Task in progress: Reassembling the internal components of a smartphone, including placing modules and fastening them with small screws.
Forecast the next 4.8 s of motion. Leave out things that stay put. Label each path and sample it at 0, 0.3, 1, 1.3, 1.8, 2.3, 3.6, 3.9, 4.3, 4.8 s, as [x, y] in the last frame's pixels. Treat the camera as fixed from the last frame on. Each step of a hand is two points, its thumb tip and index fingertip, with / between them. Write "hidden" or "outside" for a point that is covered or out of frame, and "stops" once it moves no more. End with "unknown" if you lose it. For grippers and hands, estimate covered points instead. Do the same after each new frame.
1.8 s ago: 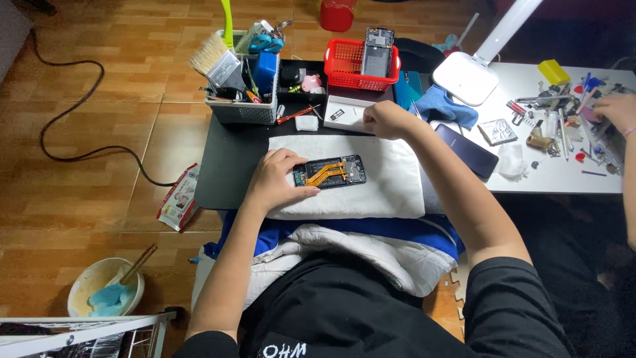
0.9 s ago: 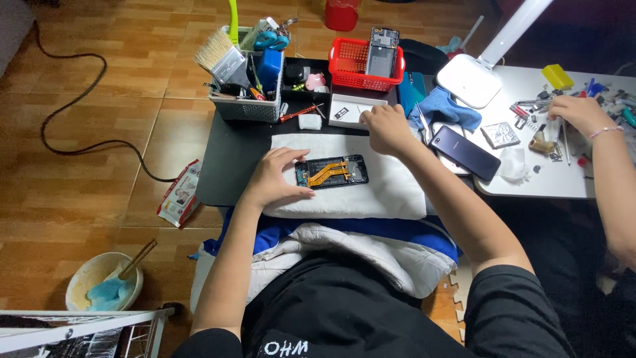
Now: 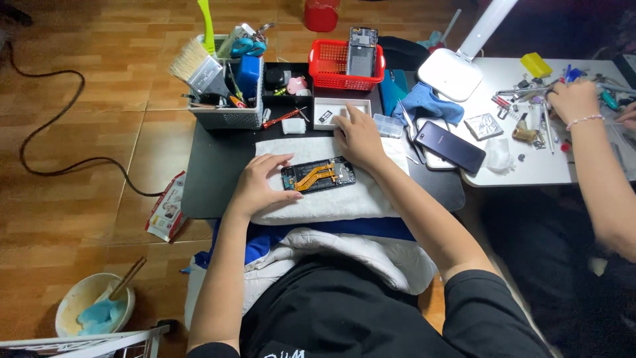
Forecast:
black phone mid-frame: [361, 52] [361, 52] [361, 52] [361, 52] [368, 57] [378, 49] [388, 41] [392, 34] [371, 55] [359, 67]
right hand: [338, 131]/[334, 121] [338, 130]/[332, 121] [344, 120]/[340, 115] [375, 80]/[357, 63] [349, 56]/[354, 79] [360, 67]/[367, 68] [398, 56]/[395, 58] [399, 50]/[397, 54] [385, 62]/[384, 67] [354, 112]/[353, 104]

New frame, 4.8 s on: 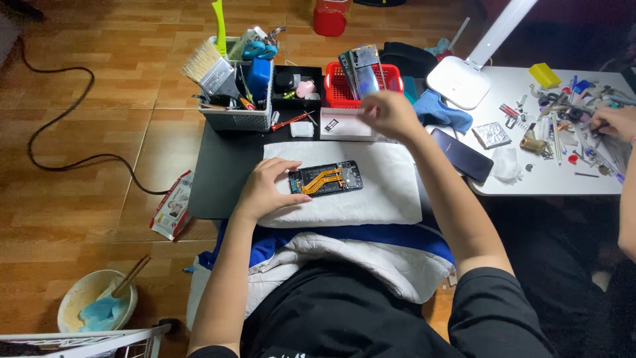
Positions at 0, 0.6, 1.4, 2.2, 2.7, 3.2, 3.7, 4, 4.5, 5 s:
right hand: [362, 117]/[362, 109] [353, 149]/[355, 153] [372, 133]/[370, 129] [371, 134]/[368, 131] [370, 135]/[366, 133] [375, 132]/[372, 128] [366, 130]/[363, 128] [366, 137]/[363, 135] [364, 143]/[362, 138] [410, 120]/[409, 117]

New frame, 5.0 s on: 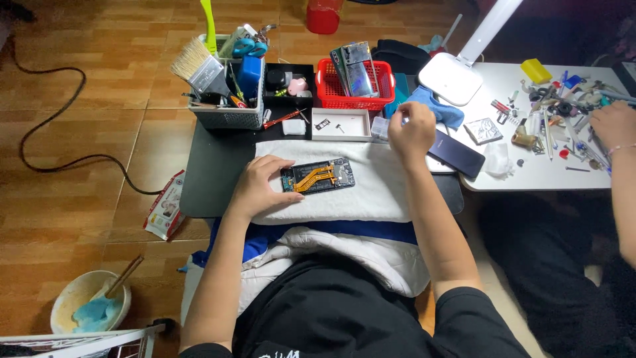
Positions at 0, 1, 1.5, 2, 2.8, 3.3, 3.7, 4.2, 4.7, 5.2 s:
red precision screwdriver: [283, 118] [283, 118] [283, 118] [283, 118] [283, 118] [283, 118] [283, 118] [323, 93] [369, 65] [403, 108]
right hand: [401, 115]/[400, 112] [408, 122]/[407, 121] [372, 134]/[371, 124] [379, 126]/[374, 131] [381, 120]/[378, 117] [411, 121]/[411, 116] [398, 136]/[398, 134] [277, 120]/[276, 121] [367, 74]/[368, 66] [401, 104]/[408, 101]

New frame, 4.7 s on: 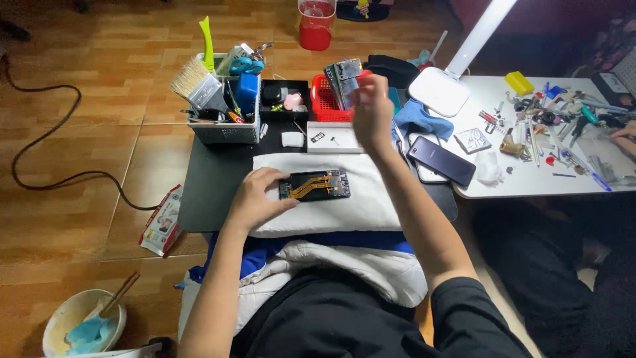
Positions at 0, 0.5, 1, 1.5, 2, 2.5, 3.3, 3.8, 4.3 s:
red precision screwdriver: [364, 82] [397, 121] [394, 123] [397, 123] [379, 135] [376, 137] [378, 134] [357, 153] [365, 151]
right hand: [362, 90]/[363, 83] [395, 118]/[401, 114] [392, 120]/[396, 114] [396, 118]/[400, 115] [376, 138]/[380, 142] [377, 144]/[377, 146] [375, 143]/[378, 138] [350, 158]/[354, 155] [361, 156]/[363, 157]

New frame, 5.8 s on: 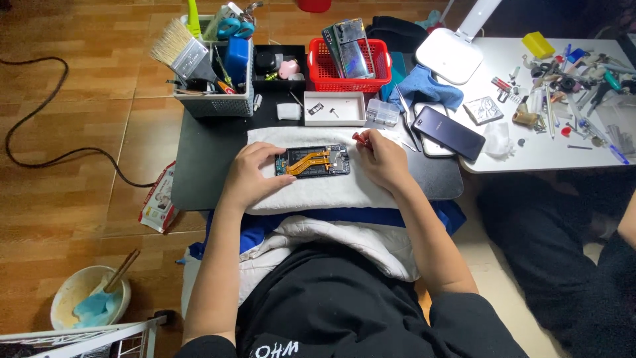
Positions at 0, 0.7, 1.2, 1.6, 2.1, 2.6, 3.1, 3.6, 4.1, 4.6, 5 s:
red precision screwdriver: [362, 140] [395, 128] [394, 127] [394, 127] [397, 127] [385, 130] [362, 142] [374, 130] [376, 101] [374, 106] [374, 107]
left hand: [294, 178]/[284, 151] [296, 181]/[283, 141] [295, 182]/[280, 137] [295, 182]/[281, 138] [296, 182]/[280, 138] [295, 181]/[281, 139] [295, 180]/[282, 142] [295, 180]/[282, 144] [294, 180]/[283, 146] stops
right hand: [360, 148]/[360, 144] [393, 126]/[390, 132] [389, 126]/[386, 131] [387, 125]/[385, 130] [390, 126]/[389, 130] [378, 131]/[380, 134] [359, 148]/[361, 144] [371, 136]/[375, 134] [376, 108]/[377, 103] [374, 112]/[375, 105] [373, 111]/[375, 98]

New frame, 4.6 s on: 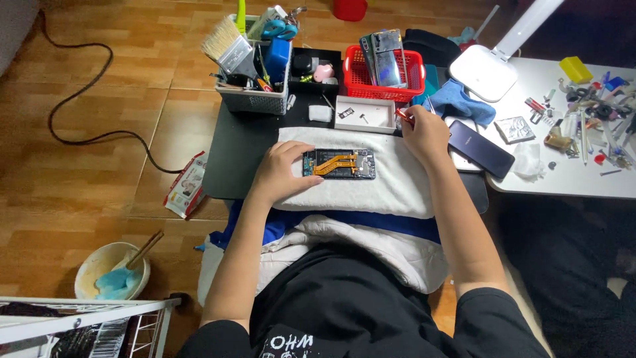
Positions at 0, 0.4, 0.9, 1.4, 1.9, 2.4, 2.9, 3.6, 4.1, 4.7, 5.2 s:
white cardboard parts tray: [365, 114] [365, 114] [365, 114] [365, 114] [365, 114] [365, 114] [344, 117] stops
black phone mid-frame: [389, 59] [389, 59] [389, 59] [389, 59] [389, 59] [389, 59] [389, 59] [388, 58] [378, 29] [353, 41] [365, 41]
iridescent phone back cover: [370, 59] [370, 59] [370, 59] [370, 59] [370, 59] [370, 59] [370, 59] [370, 59] [370, 59] [431, 57] [425, 69]
red precision screwdriver: [403, 116] [404, 116] [404, 121] [400, 124] [392, 161] [367, 142] [379, 144] stops
clear plastic screw box: [411, 121] [411, 121] [411, 121] [411, 121] [411, 121] [411, 121] [408, 102] [397, 101] [395, 96] stops
left hand: [322, 181]/[313, 149] [321, 180]/[313, 150] [320, 179]/[312, 150] [330, 185]/[308, 141] [330, 198]/[302, 151] [347, 140]/[353, 119] [332, 126]/[329, 125] [393, 57]/[372, 44] [379, 18]/[367, 20] [368, 16]/[358, 27] [391, 19]/[378, 29]
right hand: [404, 122]/[405, 115] [403, 121]/[406, 108] [401, 124]/[403, 119] [401, 128]/[400, 123] [391, 168]/[390, 154] [379, 146]/[371, 138] [407, 119]/[405, 105] [394, 111]/[390, 105] [411, 79]/[405, 73] [431, 44]/[430, 45] [420, 50]/[425, 50]

